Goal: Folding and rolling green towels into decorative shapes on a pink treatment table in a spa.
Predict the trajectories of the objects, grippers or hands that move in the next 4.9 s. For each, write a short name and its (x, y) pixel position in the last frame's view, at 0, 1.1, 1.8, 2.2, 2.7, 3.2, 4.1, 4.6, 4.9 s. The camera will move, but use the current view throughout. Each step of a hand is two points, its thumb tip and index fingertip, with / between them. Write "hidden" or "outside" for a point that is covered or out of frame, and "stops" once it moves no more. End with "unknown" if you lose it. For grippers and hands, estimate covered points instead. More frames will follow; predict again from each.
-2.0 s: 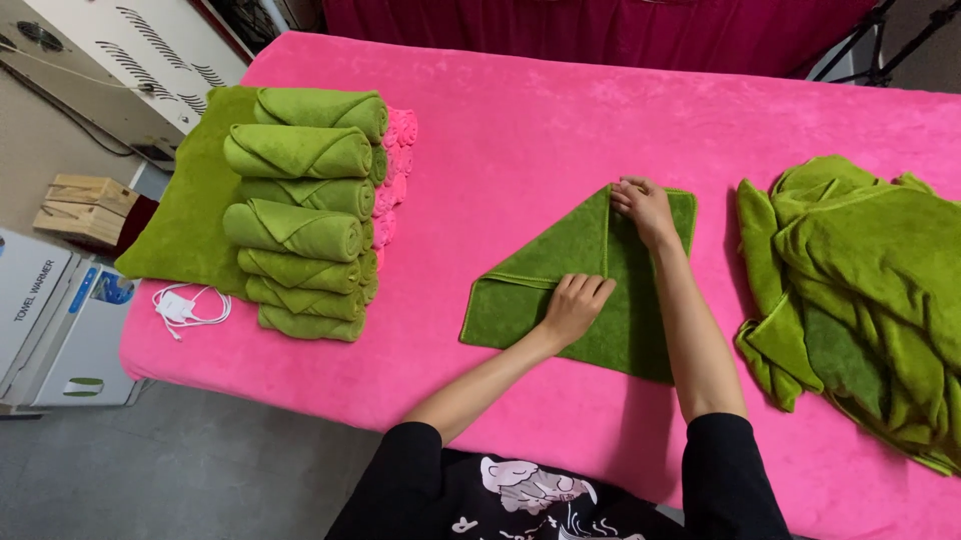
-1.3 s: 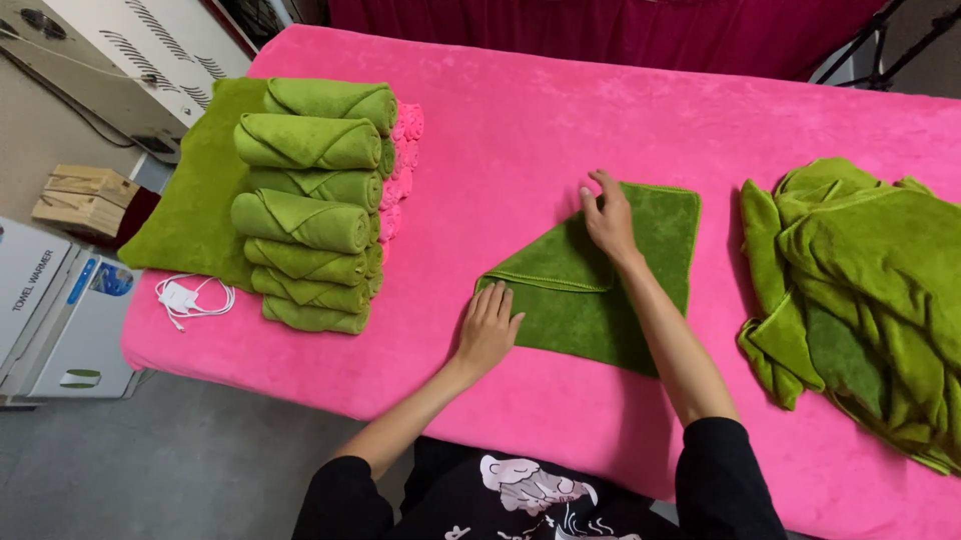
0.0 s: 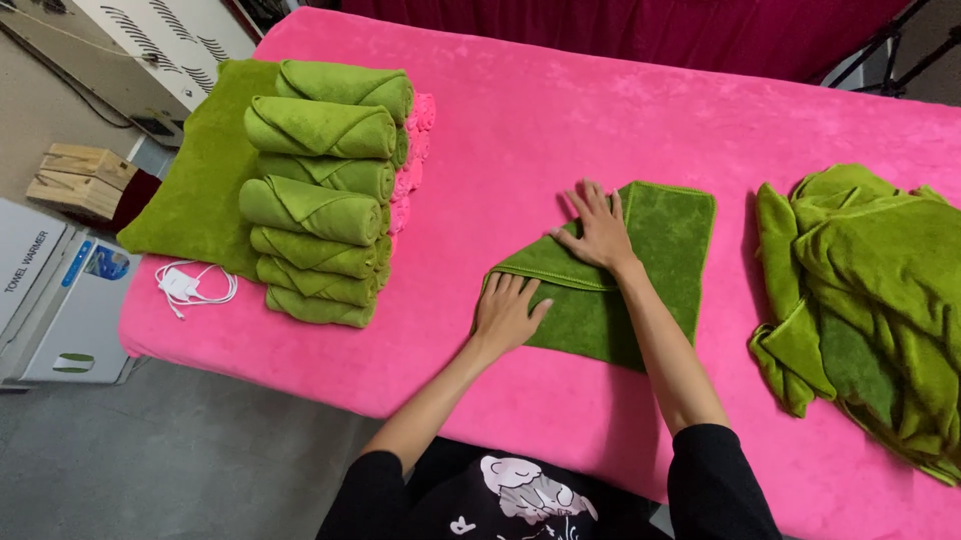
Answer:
left hand: (552, 302)/(538, 281) (515, 277)/(514, 262) (512, 272)/(511, 269) (521, 271)/(516, 266) (664, 392)/(675, 362) (695, 366)/(716, 329) (700, 252)/(719, 229) (630, 313)/(641, 285) (596, 377)/(603, 337)
right hand: (547, 231)/(563, 190) (580, 209)/(583, 179) (653, 177)/(653, 162) (727, 185)/(732, 177) (751, 313)/(762, 298) (738, 374)/(712, 337) (729, 326)/(756, 310) (713, 309)/(753, 293) (690, 268)/(731, 253)

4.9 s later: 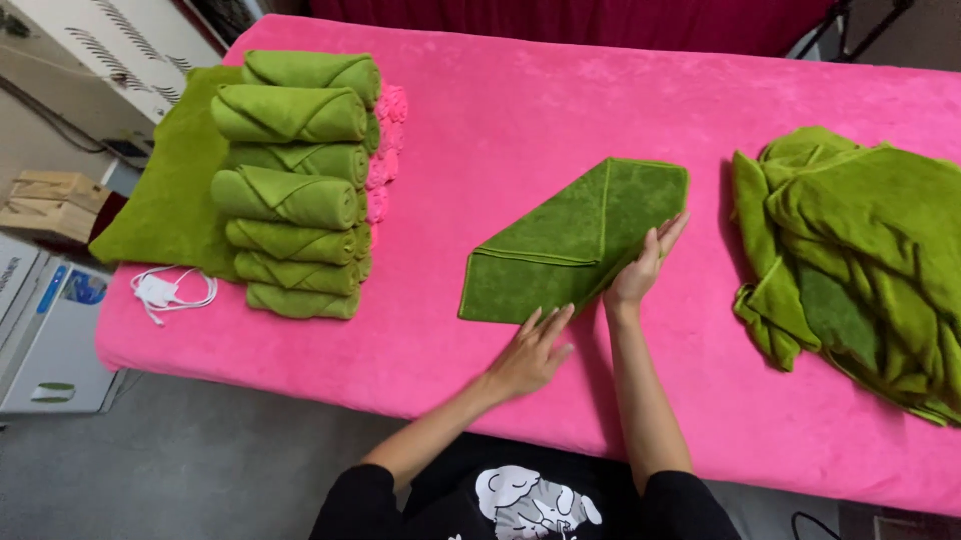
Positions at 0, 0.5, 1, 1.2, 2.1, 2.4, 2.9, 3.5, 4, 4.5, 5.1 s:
green towel: (583, 245) (563, 233) (568, 225) (571, 224) (562, 223) (563, 223) (561, 218) (558, 221) (554, 225) (556, 237) (521, 251)
left hand: (573, 344)/(577, 305) (535, 299)/(537, 283) (558, 186)/(547, 170) (555, 185)/(547, 173) (569, 258)/(566, 225) (569, 291)/(556, 253) (552, 318)/(550, 258) (521, 293)/(531, 278) (524, 299)/(528, 292) (467, 252)/(476, 244) (574, 154)/(572, 161)
right hand: (654, 230)/(691, 213) (568, 176)/(596, 165) (613, 166)/(621, 152) (651, 168)/(657, 150) (562, 238)/(586, 199) (558, 239)/(587, 198) (576, 259)/(567, 230) (584, 256)/(569, 227) (578, 253)/(570, 237) (539, 276)/(545, 265) (536, 232)/(541, 242)

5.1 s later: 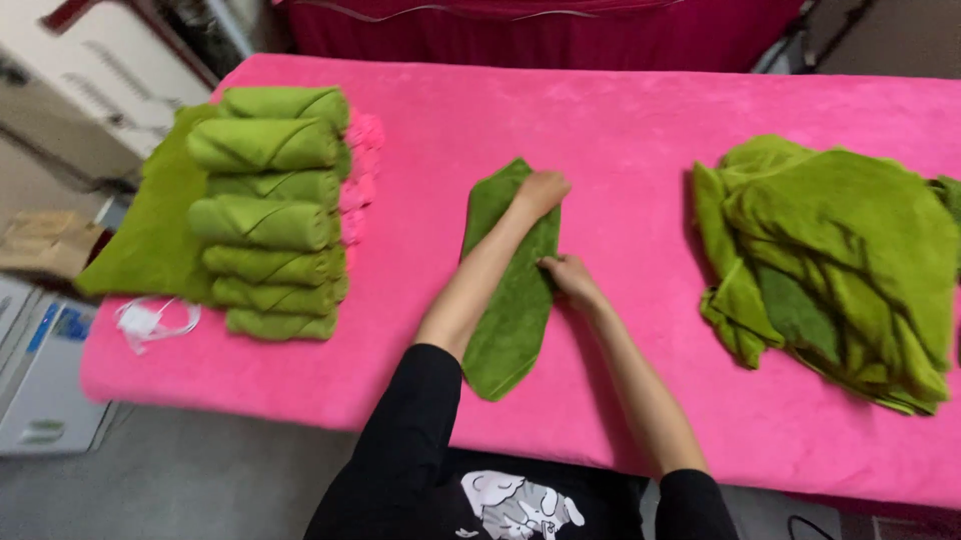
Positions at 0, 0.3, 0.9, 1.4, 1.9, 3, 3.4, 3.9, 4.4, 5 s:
green towel: (514, 279) (536, 280) (545, 275) (547, 272) (552, 291) (560, 290) (558, 289) (549, 280) stops
left hand: (561, 182)/(559, 189) (589, 192)/(589, 195) (512, 342)/(489, 319) (544, 377)/(539, 348) (541, 412)/(533, 386) (573, 161)/(572, 143) (505, 231)/(509, 216) (506, 253)/(510, 212) (506, 262)/(508, 214) (519, 218)/(496, 191)
right hand: (526, 260)/(533, 269) (562, 264)/(562, 275) (570, 263)/(575, 267) (571, 301)/(580, 267) (585, 312)/(590, 300) (607, 198)/(607, 186) (592, 200)/(598, 191) (540, 228)/(573, 206) (544, 224)/(581, 207) (550, 213)/(581, 196)

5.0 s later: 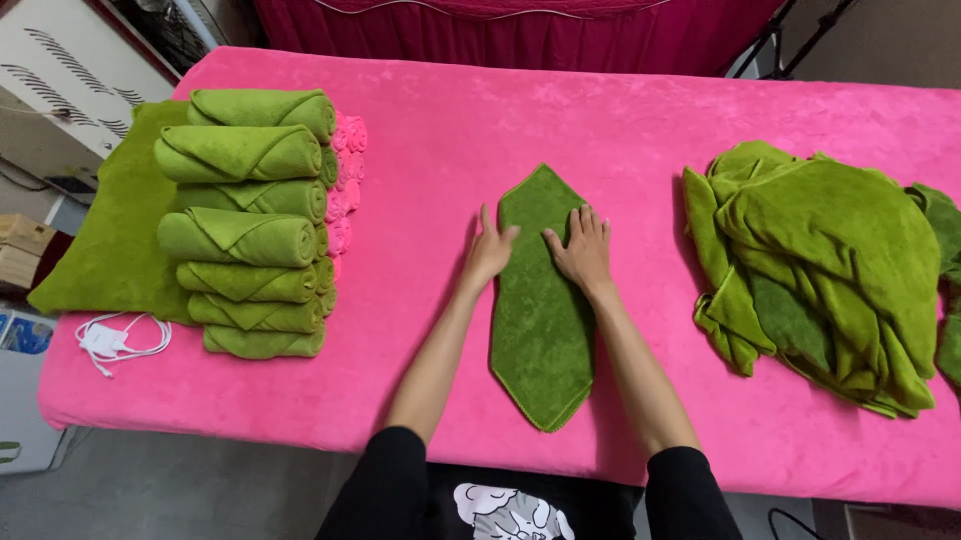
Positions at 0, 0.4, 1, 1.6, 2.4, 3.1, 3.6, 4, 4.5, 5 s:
left hand: (511, 235)/(485, 205) (533, 195)/(504, 166) (538, 168)/(543, 145) (534, 232)/(529, 208) (514, 232)/(507, 197) (515, 229)/(505, 196) (530, 230)/(527, 200) (538, 239)/(532, 213) (540, 266)/(533, 237) (536, 321)/(546, 292)
right hand: (543, 230)/(573, 211) (549, 223)/(565, 206) (535, 229)/(545, 207) (539, 233)/(546, 208) (520, 221)/(529, 198) (508, 155)/(529, 138) (547, 219)/(553, 198) (549, 232)/(563, 211) (553, 264)/(562, 238) (555, 295)/(560, 267)

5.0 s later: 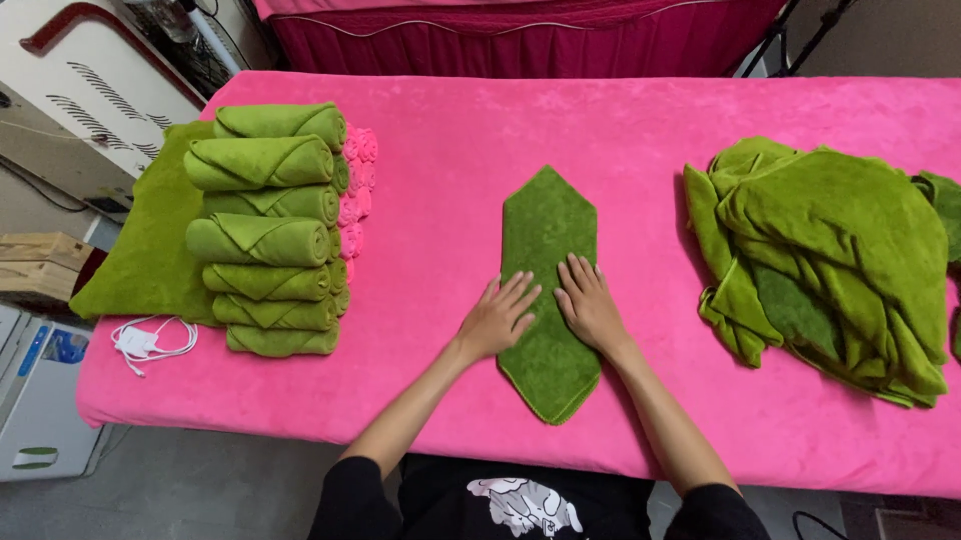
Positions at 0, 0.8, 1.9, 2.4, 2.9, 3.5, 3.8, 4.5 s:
green towel: (548, 294) (545, 294) (544, 287) (542, 284) (543, 281) (544, 279) (545, 276) (543, 270)
left hand: (535, 315)/(544, 287) (501, 376)/(534, 333) (517, 396)/(546, 374) (537, 380)/(539, 371) (535, 375)/(535, 371) (537, 386)/(538, 376) (538, 369)/(539, 363) (534, 363)/(535, 357)
right hand: (553, 290)/(557, 263) (588, 392)/(562, 344) (573, 392)/(555, 365) (561, 382)/(557, 367) (571, 376)/(562, 371) (561, 385)/(558, 371) (563, 375)/(558, 368) (562, 368)/(556, 358)

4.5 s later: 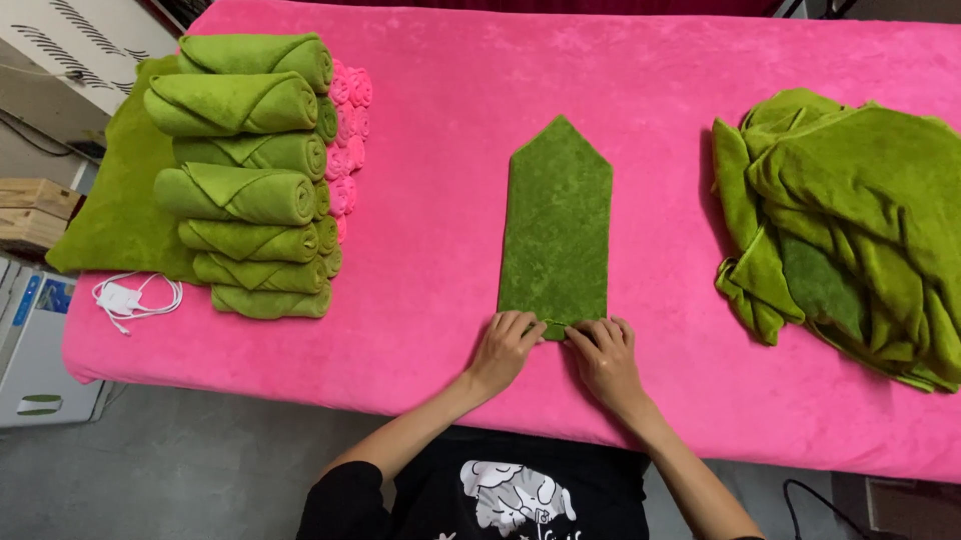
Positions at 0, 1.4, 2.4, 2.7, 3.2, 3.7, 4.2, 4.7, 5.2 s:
green towel: (557, 235) (558, 219) (558, 216) (559, 212) (558, 209) (558, 203) (556, 201) (550, 195) (549, 186)
left hand: (543, 335)/(543, 329) (542, 299)/(548, 292) (538, 287)/(541, 279) (537, 297)/(535, 280) (530, 281)/(531, 277) (535, 272)/(540, 266) (537, 277)/(537, 257) (533, 252)/(534, 244) (531, 244)/(536, 231)
right hand: (571, 340)/(566, 330) (572, 300)/(567, 297) (585, 292)/(577, 286) (580, 297)/(572, 284) (581, 289)/(575, 277) (584, 269)/(574, 261) (577, 275)/(571, 256) (570, 250)/(565, 243) (569, 245)/(559, 235)

